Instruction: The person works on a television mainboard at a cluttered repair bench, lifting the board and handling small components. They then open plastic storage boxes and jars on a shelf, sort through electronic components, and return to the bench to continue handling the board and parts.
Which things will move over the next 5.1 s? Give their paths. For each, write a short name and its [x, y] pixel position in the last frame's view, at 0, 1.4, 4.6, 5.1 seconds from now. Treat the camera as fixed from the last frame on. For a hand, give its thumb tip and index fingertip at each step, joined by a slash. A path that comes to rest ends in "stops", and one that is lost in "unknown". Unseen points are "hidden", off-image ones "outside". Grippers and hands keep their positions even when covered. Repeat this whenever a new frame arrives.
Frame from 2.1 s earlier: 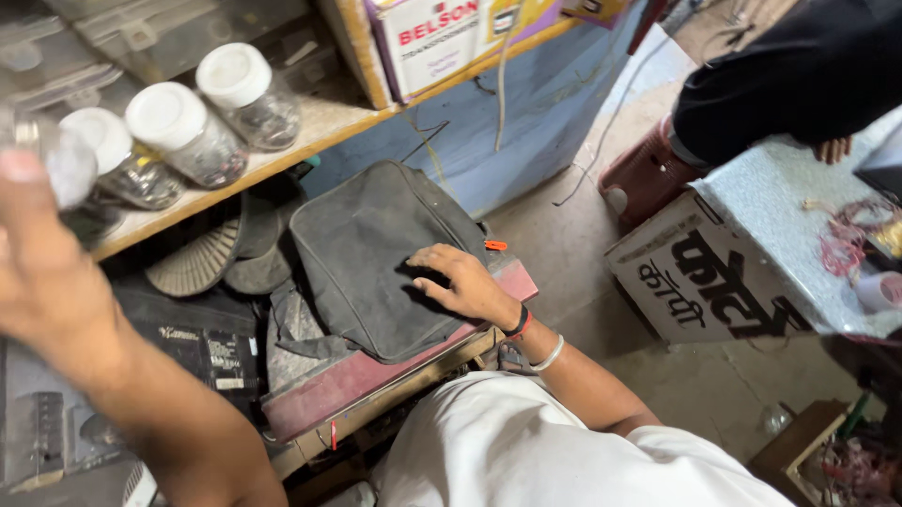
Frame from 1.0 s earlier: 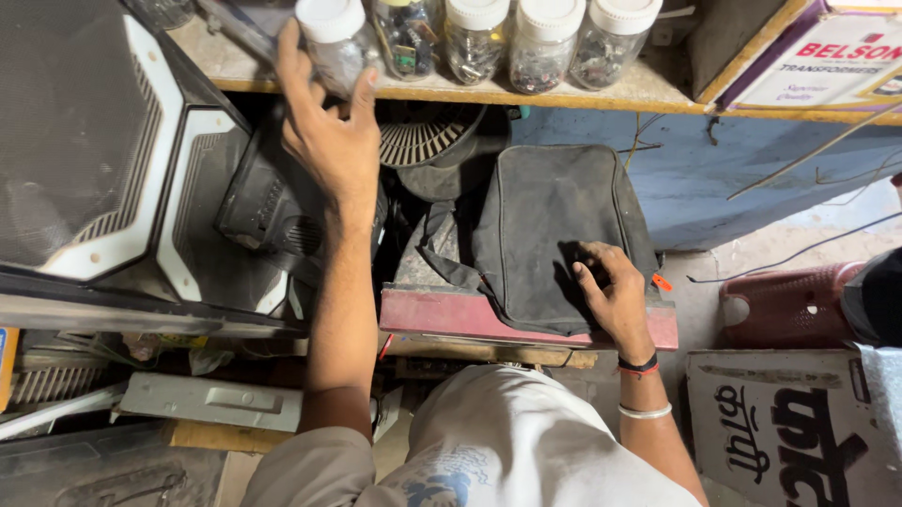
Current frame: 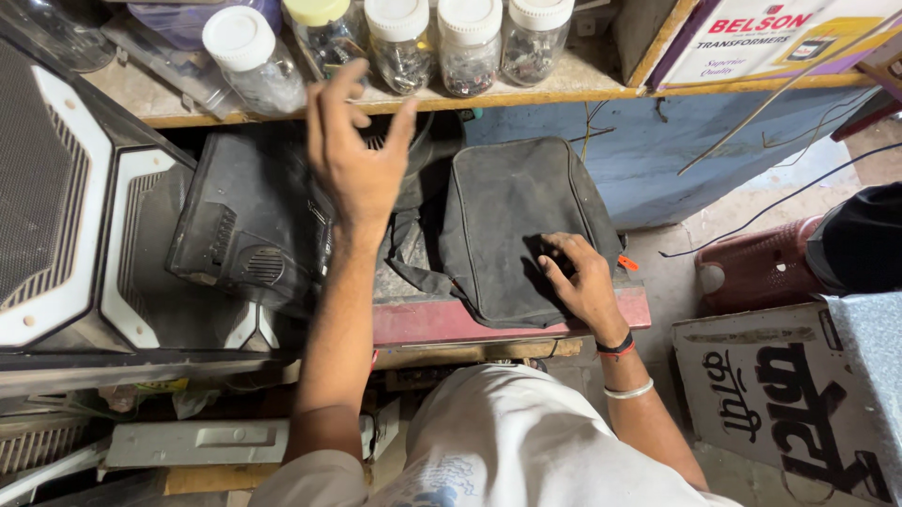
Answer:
left hand: [413, 105]/[362, 66] [350, 18]/outside unknown

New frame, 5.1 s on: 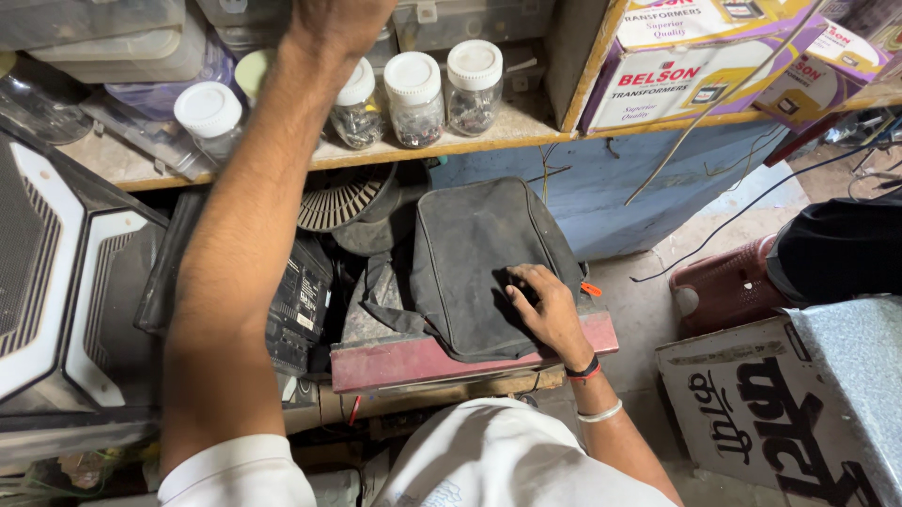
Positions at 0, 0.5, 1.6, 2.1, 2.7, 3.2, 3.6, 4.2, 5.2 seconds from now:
translucent plastic component box with hinged lid: hidden outside outside outside outside [525, 49] [517, 268] [503, 285] [506, 304]
small orange-brown circuit board strip: hidden hidden hidden hidden hidden hidden hidden [496, 302] [503, 269]
right hand: [510, 288]/[512, 270] [521, 241]/[521, 211] [491, 46]/[508, 12] [496, 34]/outside [502, 60]/[505, 5] [552, 150]/[564, 136] [558, 331]/[548, 322] [536, 301]/[550, 266] [522, 283]/[526, 276]

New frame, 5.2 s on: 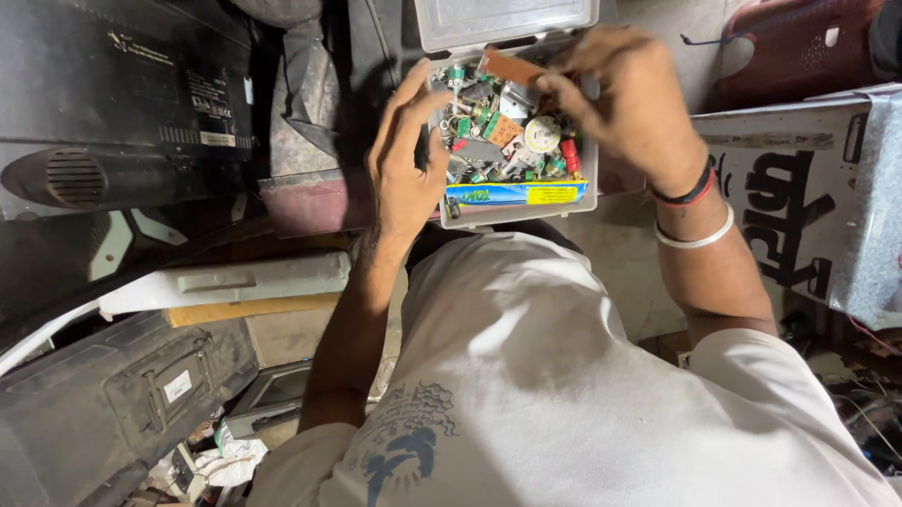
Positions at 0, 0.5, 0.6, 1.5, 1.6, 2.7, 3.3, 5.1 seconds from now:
translucent plastic component box with hinged lid: [513, 130] [510, 133] [509, 133] [518, 138] [516, 140] [446, 108] hidden hidden
small orange-brown circuit board strip: [514, 69] [491, 139] [500, 125] [514, 154] [514, 154] hidden hidden hidden
left hand: [434, 130]/[443, 92] [430, 130]/[444, 103] [431, 126]/[443, 103] [442, 129]/[427, 85] [426, 119]/[417, 82] [382, 222]/[315, 200] unknown
right hand: [543, 94]/[551, 82] [544, 168]/[538, 142] [545, 127]/[542, 110] [600, 67]/[599, 24] [624, 79]/[608, 54] [585, 184]/[613, 63] unknown

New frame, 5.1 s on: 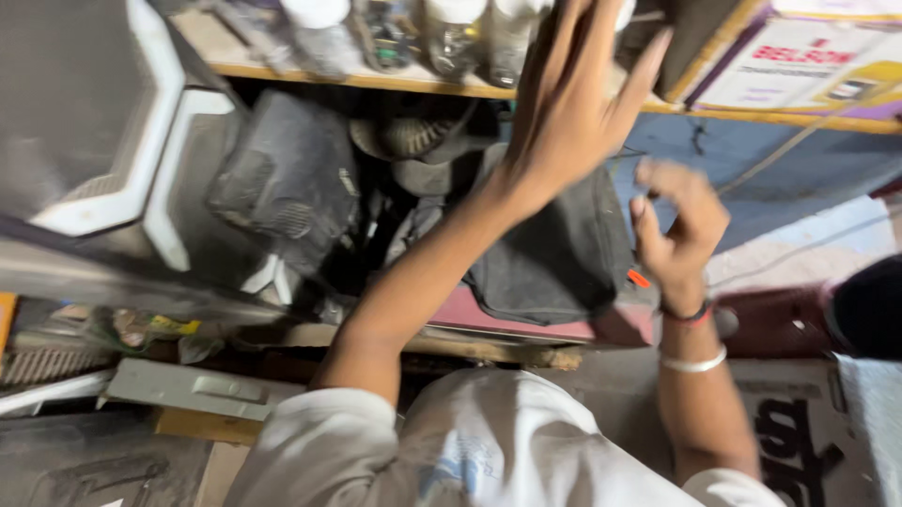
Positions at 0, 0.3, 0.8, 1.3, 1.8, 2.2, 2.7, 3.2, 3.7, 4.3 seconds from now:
left hand: [642, 116]/[631, 50] [592, 270]/[585, 225] [564, 261]/[553, 228] [561, 274]/[563, 250] outside outside outside outside outside outside
right hand: [641, 193]/[650, 175] [667, 280]/[670, 269] [652, 286]/[646, 276] [662, 462]/[665, 446] outside outside outside outside outside outside

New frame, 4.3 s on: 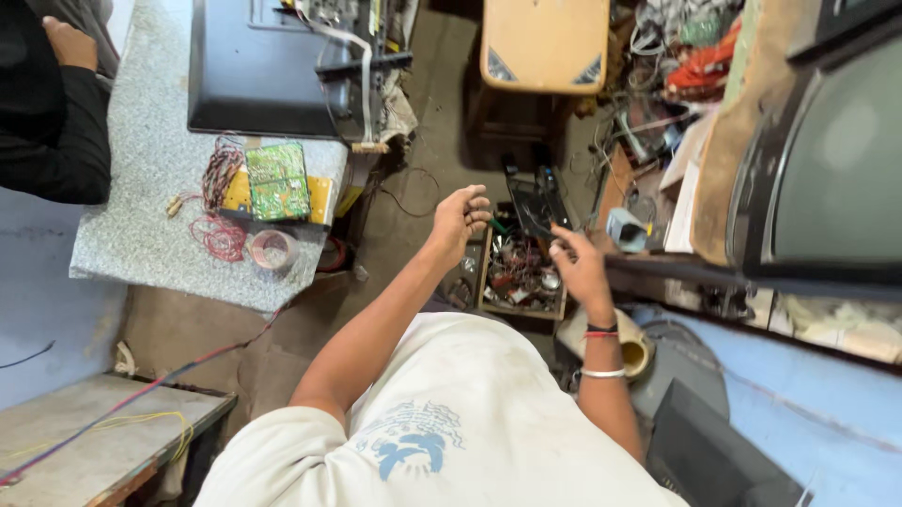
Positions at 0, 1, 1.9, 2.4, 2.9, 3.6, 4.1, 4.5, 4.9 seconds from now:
left hand: [475, 182]/[489, 184] outside outside outside outside outside outside outside outside
right hand: [546, 241]/[548, 218] outside outside outside outside outside outside outside outside

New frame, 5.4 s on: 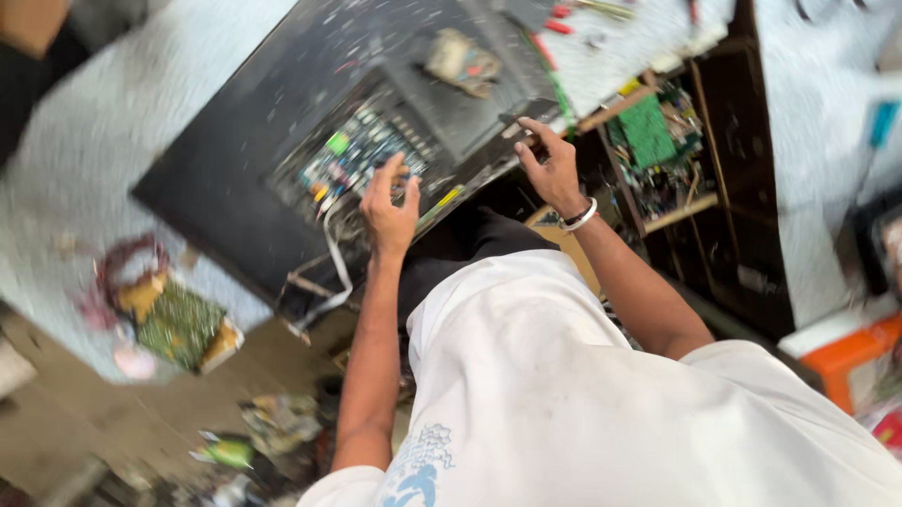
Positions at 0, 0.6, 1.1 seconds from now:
left hand: [414, 178]/[400, 152] [544, 181]/[556, 157] [641, 84]/[654, 52]
right hand: [514, 143]/[517, 115] [636, 239]/[637, 231] [652, 138]/[650, 130]

